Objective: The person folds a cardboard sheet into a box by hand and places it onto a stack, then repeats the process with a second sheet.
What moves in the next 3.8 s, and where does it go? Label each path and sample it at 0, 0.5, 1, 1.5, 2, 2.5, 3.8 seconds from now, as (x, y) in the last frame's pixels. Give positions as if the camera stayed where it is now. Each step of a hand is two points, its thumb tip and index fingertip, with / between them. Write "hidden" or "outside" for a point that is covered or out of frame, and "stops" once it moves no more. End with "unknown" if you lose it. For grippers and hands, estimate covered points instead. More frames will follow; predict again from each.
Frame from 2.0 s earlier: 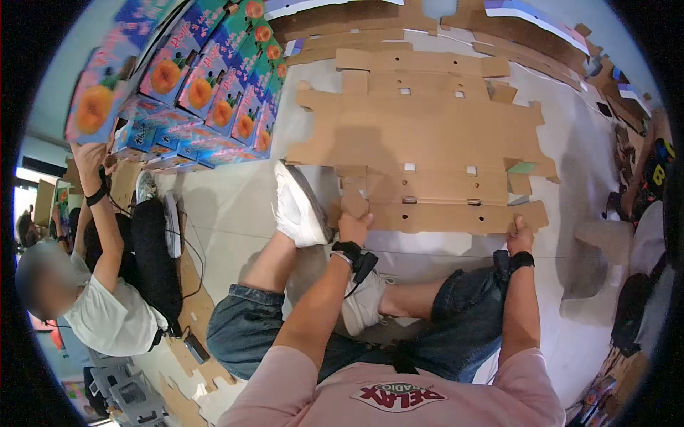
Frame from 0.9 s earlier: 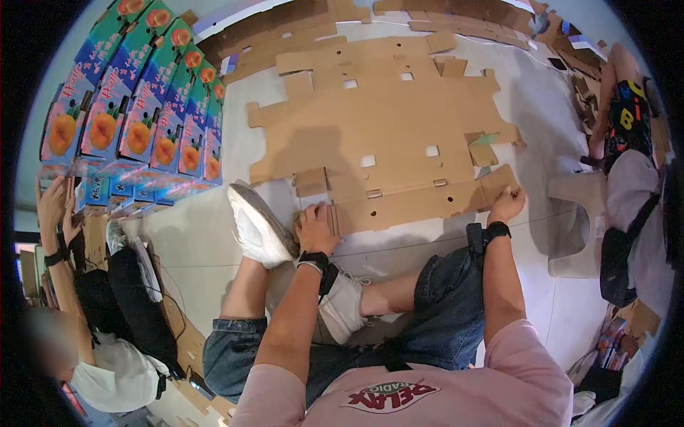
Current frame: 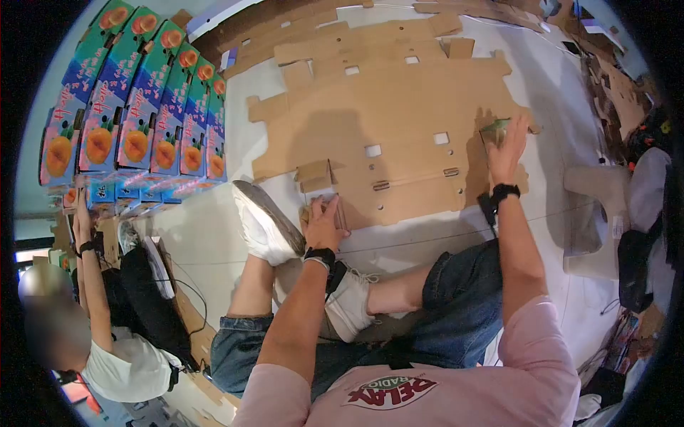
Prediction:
flattened brown cardboard sheet: (385, 115) (388, 116) (391, 112) (389, 112) (384, 111) (402, 104) (402, 104)
colorful peach-print cardboard box: (78, 98) (78, 98) (78, 98) (78, 98) (78, 98) (78, 98) (92, 117)
left hand: (347, 236)/(337, 198) (345, 236)/(336, 197) (342, 232)/(332, 191) (345, 204)/(316, 166) (344, 221)/(318, 179) (100, 150)/(61, 134) (130, 349)/(62, 300)
right hand: (493, 137)/(514, 112) (473, 163)/(488, 138) (466, 169)/(483, 140) (465, 168)/(483, 140) (454, 179)/(472, 150) (394, 203)/(419, 165) (396, 211)/(420, 168)

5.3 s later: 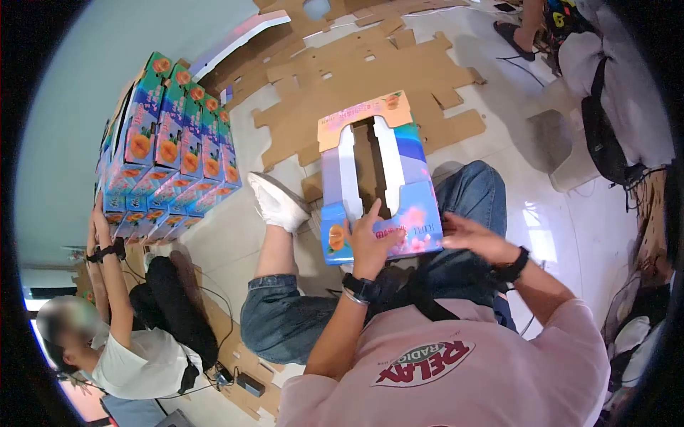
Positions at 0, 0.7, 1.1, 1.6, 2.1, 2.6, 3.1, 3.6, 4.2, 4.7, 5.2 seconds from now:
colorful peach-print cardboard box: (376, 176) (378, 179) (381, 177) (379, 182) (363, 186) (325, 170) (337, 165) (314, 183) (338, 188) (351, 216) (351, 209)
left hand: (402, 233)/(380, 205) (443, 216)/(419, 179) (442, 216)/(426, 200) (377, 221)/(355, 196) (320, 271)/(328, 239) (354, 276)/(304, 243) (368, 275)/(319, 244) (351, 266)/(309, 239) (237, 273)/(248, 250) (281, 290)/(292, 277) (279, 299)/(290, 286)
right hand: (446, 242)/(436, 217) (427, 249)/(430, 208) (431, 255)/(432, 208) (434, 250)/(429, 208) (447, 251)/(428, 221) (359, 266)/(352, 225) (369, 260)/(375, 247) (391, 259)/(385, 245) (469, 222)/(447, 196) (470, 224)/(444, 172) (471, 152)/(453, 156)

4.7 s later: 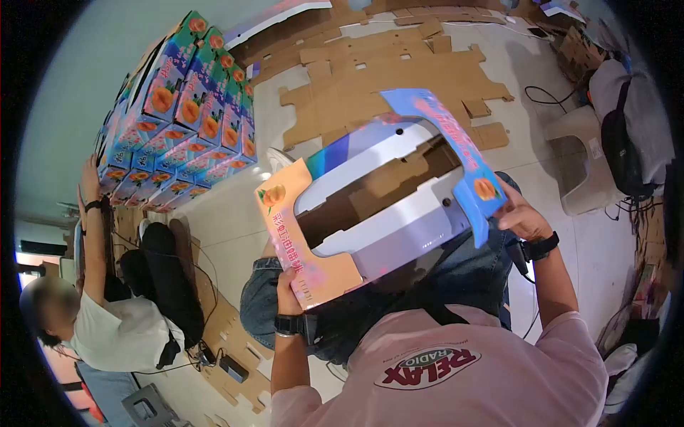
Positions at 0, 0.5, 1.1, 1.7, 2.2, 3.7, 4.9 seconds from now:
colorful peach-print cardboard box: (379, 201) (377, 195) (353, 164) (385, 171) (387, 161) (367, 176) (379, 185)
left hand: (289, 270)/(302, 260) (285, 280)/(298, 268) (320, 250)/(324, 234) (425, 281)/(426, 272) (446, 217)/(433, 203) (375, 254)/(344, 222) (368, 250)/(356, 223)
right hand: (501, 221)/(477, 171) (500, 158)/(481, 160) (468, 188)/(431, 192) (424, 235)/(419, 207) (426, 253)/(422, 219) (402, 225)/(401, 182) (289, 423)/(241, 399)

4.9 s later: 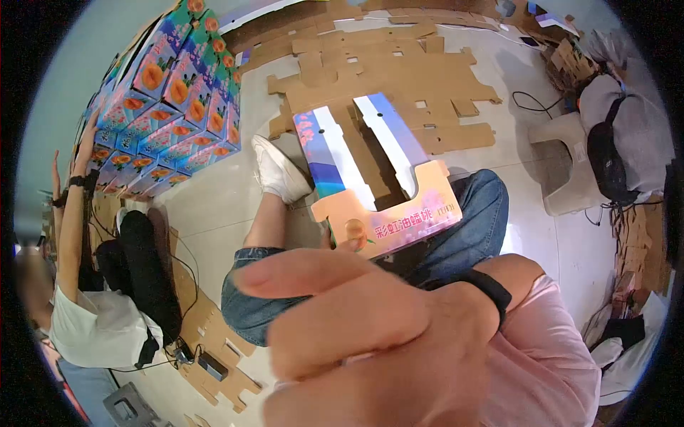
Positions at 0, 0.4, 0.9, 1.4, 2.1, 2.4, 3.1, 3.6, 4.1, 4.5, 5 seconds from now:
colorful peach-print cardboard box: (374, 173) (374, 178) (365, 155) (370, 133) (382, 101) (382, 99) (383, 83) (383, 92) (383, 85) (382, 88) (383, 91)
left hand: (362, 237)/(348, 211) (355, 240)/(345, 219) (341, 231)/(340, 210) (417, 219)/(378, 195) (337, 157)/(315, 159) (345, 149)/(332, 151) (343, 157)/(341, 159) (332, 162)/(331, 168) (357, 151)/(341, 124) (356, 150)/(331, 123) unknown
right hand: (324, 425)/(272, 404) (316, 424)/(271, 402) (403, 283)/(402, 274) (431, 204)/(419, 204) (482, 125)/(469, 131) (459, 129)/(458, 128) (470, 114)/(465, 101) (482, 136)/(480, 137) (454, 107)/(474, 85) (439, 129)/(461, 110) (435, 129)/(460, 110)

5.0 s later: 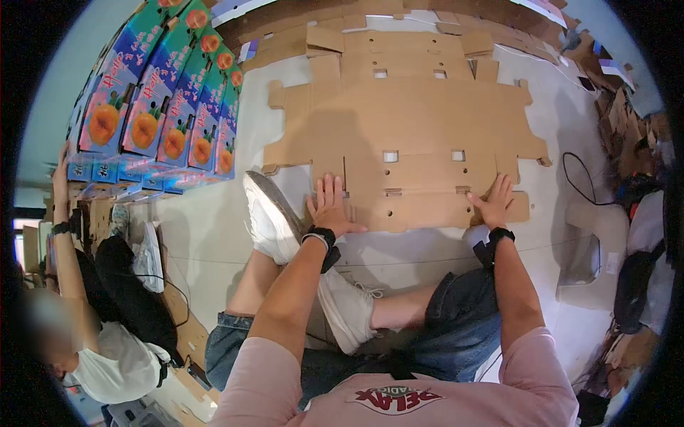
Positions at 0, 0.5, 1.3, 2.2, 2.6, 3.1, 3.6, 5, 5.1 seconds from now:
colorful peach-print cardboard box: (118, 77) (118, 77) (120, 78) (241, 135) (366, 266) (369, 266) (369, 257) (376, 293) (378, 297)
right hand: (467, 196)/(502, 176) (376, 233)/(420, 193) (377, 238)/(417, 193) (384, 244)/(417, 196) (452, 318)/(423, 307) (417, 347)/(413, 305) (409, 352)/(412, 310) (445, 357)/(459, 317) (432, 353)/(456, 315)

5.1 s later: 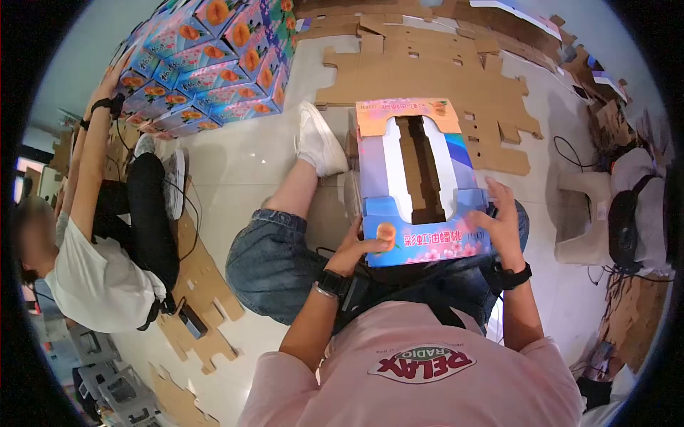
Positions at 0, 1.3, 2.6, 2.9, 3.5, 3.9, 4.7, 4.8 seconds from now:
colorful peach-print cardboard box: (419, 181) (432, 181) (415, 180) (405, 184) (412, 185) (417, 178) (420, 159) (422, 158)
left hand: (384, 243)/(376, 217) (395, 231)/(390, 206) (310, 244)/(318, 233) (306, 252)/(310, 241) (304, 258)/(311, 243) (294, 257)/(308, 242) (448, 264)/(451, 264) (456, 268)/(457, 268)
right hand: (471, 217)/(485, 184) (434, 294)/(429, 285) (517, 235)/(502, 194) (514, 202)/(493, 194) (526, 194)/(509, 192) (531, 202)/(514, 190) (446, 229)/(442, 209) (446, 230)/(441, 209)

